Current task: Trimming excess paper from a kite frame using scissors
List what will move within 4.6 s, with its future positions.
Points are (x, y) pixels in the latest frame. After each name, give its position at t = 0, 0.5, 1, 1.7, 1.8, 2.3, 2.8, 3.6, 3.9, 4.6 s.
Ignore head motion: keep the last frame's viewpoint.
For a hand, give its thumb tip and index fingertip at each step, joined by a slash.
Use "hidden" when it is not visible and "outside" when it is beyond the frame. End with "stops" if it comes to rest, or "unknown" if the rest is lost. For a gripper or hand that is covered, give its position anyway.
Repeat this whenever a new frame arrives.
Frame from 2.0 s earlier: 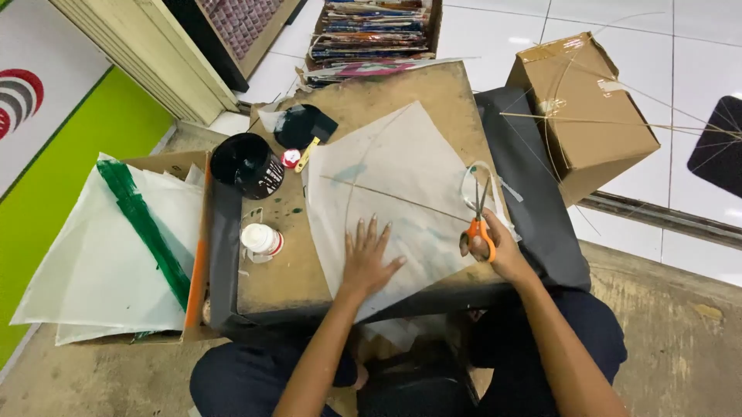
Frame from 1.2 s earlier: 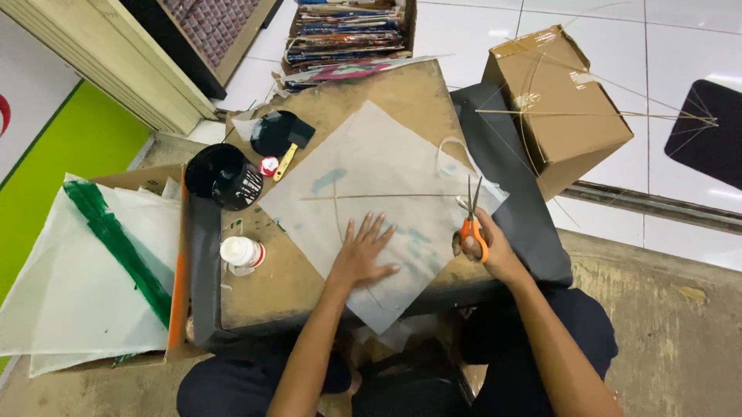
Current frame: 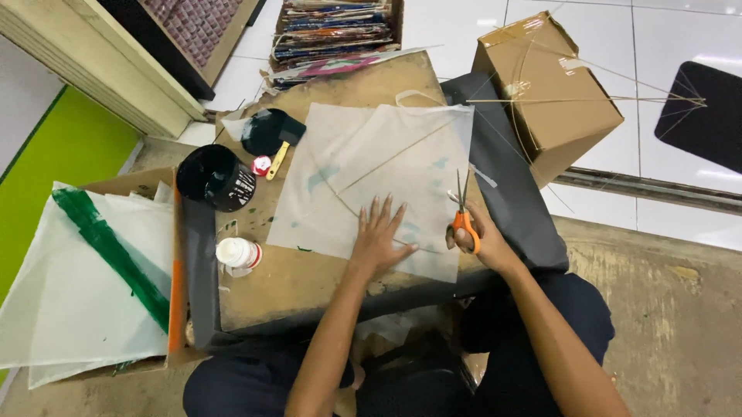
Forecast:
white paper kite with bamboo frame: (377, 185) (388, 185) (383, 195) (388, 198) (394, 203) (394, 206) (375, 208) (377, 202) stops
orange-handled scissors: (461, 215) (474, 215) (473, 216) (474, 223) (475, 222) (473, 218) (472, 217) (506, 252) (515, 256) (513, 282)
left hand: (421, 248)/(406, 205) (446, 237)/(424, 201) (428, 258)/(404, 219) (421, 254)/(401, 221) (429, 261)/(411, 226) (423, 261)/(407, 223) (420, 250)/(390, 220) (466, 263)/(458, 236) (453, 253)/(453, 237) (457, 251)/(453, 247)
right hand: (451, 228)/(448, 195) (463, 229)/(461, 199) (460, 230)/(458, 202) (462, 236)/(458, 209) (464, 234)/(460, 204) (465, 230)/(459, 203) (464, 230)/(457, 210) (501, 247)/(490, 246) (510, 254)/(501, 255) (504, 274)/(496, 285)

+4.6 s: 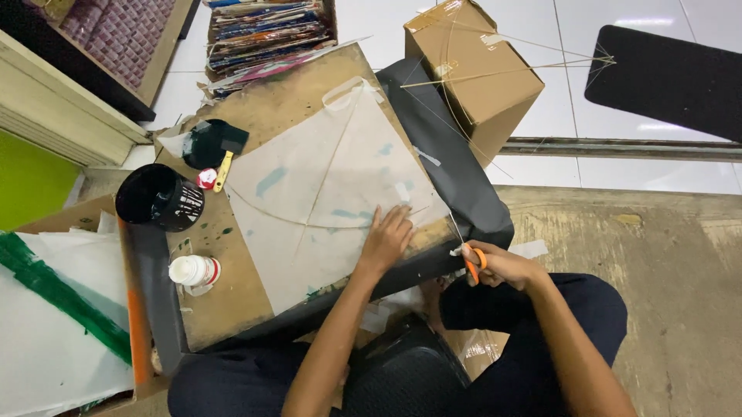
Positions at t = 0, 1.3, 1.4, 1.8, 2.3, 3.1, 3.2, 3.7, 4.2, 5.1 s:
orange-handled scissors: (467, 253) (450, 239) stops
left hand: (414, 232)/(410, 229) (429, 232)/(425, 228) (430, 232)/(426, 228) (428, 230)/(425, 227) (428, 231)/(425, 228) (428, 233)/(425, 230) (428, 232)/(425, 230) (428, 235)/(424, 231) (428, 235)/(426, 229) (434, 230)/(432, 228)
right hand: (457, 246)/(454, 258) (442, 245)/(448, 251) (441, 244)/(448, 249) (441, 245)/(448, 248) (442, 248)/(450, 249) (439, 247)/(447, 248) (440, 248)/(449, 247) (439, 250)/(448, 249) (440, 245)/(448, 247) (442, 245)/(450, 247)

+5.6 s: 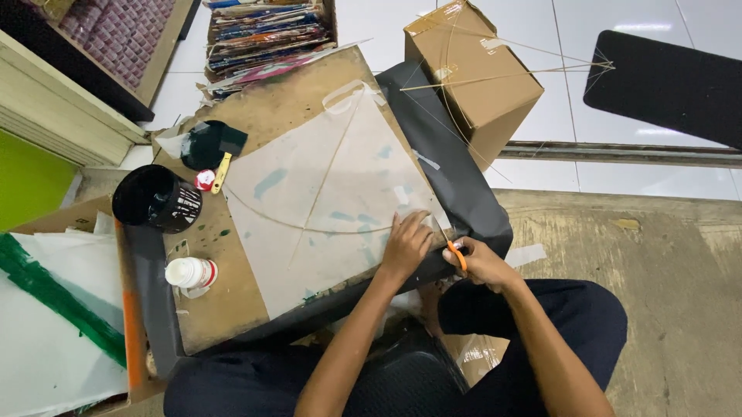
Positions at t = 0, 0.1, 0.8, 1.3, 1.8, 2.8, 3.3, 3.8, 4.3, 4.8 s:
left hand: (432, 235)/(430, 234) (432, 234)/(430, 234) (431, 235)/(430, 233) (432, 236)/(429, 234) (431, 236)/(430, 233) (431, 236)/(428, 232) (440, 244)/(430, 228) (472, 259)/(466, 238) (470, 254)/(462, 236) (421, 239)/(416, 221)

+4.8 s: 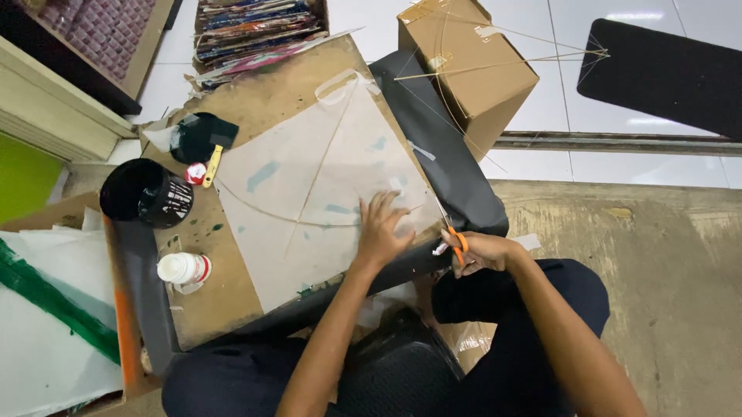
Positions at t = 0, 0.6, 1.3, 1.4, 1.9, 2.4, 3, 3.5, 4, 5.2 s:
left hand: (414, 232)/(409, 213) (422, 228)/(421, 227) (422, 230)/(420, 228) (423, 231)/(419, 227) (423, 229)/(422, 227) (423, 231)/(423, 229) (423, 231)/(422, 228) (423, 231)/(422, 228) (423, 231)/(422, 228) (418, 222)/(417, 215)
right hand: (438, 235)/(440, 248) (435, 239)/(437, 252) (431, 240)/(443, 258) (431, 241)/(444, 258) (432, 240)/(445, 259) (433, 239)/(448, 260) (431, 242)/(449, 260) (431, 240)/(447, 259) stops

